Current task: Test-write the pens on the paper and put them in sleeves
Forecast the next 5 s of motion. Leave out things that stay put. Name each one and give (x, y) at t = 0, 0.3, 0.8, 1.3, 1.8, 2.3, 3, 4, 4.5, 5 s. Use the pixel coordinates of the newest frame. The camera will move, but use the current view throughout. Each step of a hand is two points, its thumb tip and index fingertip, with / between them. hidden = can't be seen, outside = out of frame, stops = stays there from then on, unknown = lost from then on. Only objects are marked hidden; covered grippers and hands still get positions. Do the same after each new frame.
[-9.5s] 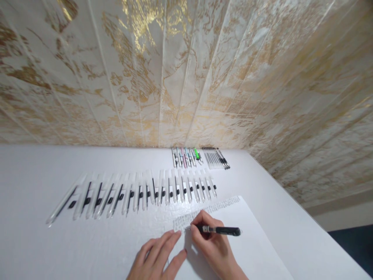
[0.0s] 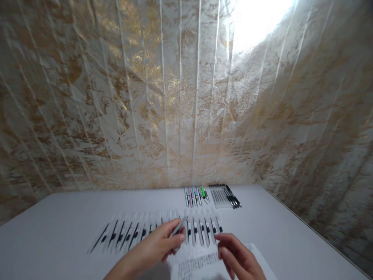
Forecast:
slim white pen: (177, 229) (182, 255) (181, 231) (196, 223) (196, 220) (190, 230) (188, 243) (197, 244) (212, 226) (187, 213)
left hand: (188, 235)/(185, 239) (190, 271)/(194, 268) (172, 260)/(171, 263) (171, 260)/(168, 264) (171, 261)/(168, 266) (167, 268)/(166, 271) (185, 279)/(185, 274) outside unknown

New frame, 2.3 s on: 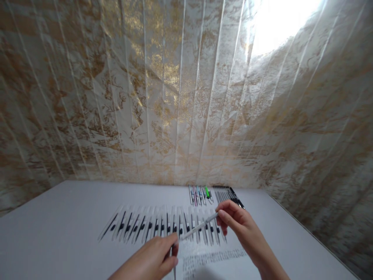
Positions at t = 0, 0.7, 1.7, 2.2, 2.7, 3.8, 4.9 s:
slim white pen: (200, 226) (196, 238) (205, 240) (218, 225) (196, 209) (183, 211) (193, 214)
left hand: (176, 259)/(175, 262) (195, 272)/(194, 267) (211, 279)/outside unknown
right hand: (217, 211)/(217, 215) (207, 222)/(208, 223) (213, 224)/(214, 222) (221, 211)/(222, 211) (206, 214)/(208, 215) (201, 216)/(201, 220) (208, 213)/(209, 221)

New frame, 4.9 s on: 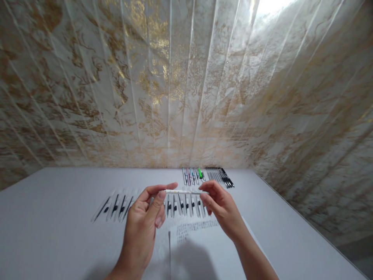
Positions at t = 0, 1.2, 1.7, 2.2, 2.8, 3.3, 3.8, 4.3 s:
slim white pen: (186, 192) (210, 243) (210, 243) (211, 243) (211, 243) (211, 241) (217, 236) (215, 269)
right hand: (202, 190)/(202, 198) (192, 239)/(195, 245) (192, 240)/(195, 246) (193, 239)/(195, 246) (194, 240)/(195, 246) (193, 239)/(195, 245) (197, 228)/(197, 229) (190, 254)/(188, 259)

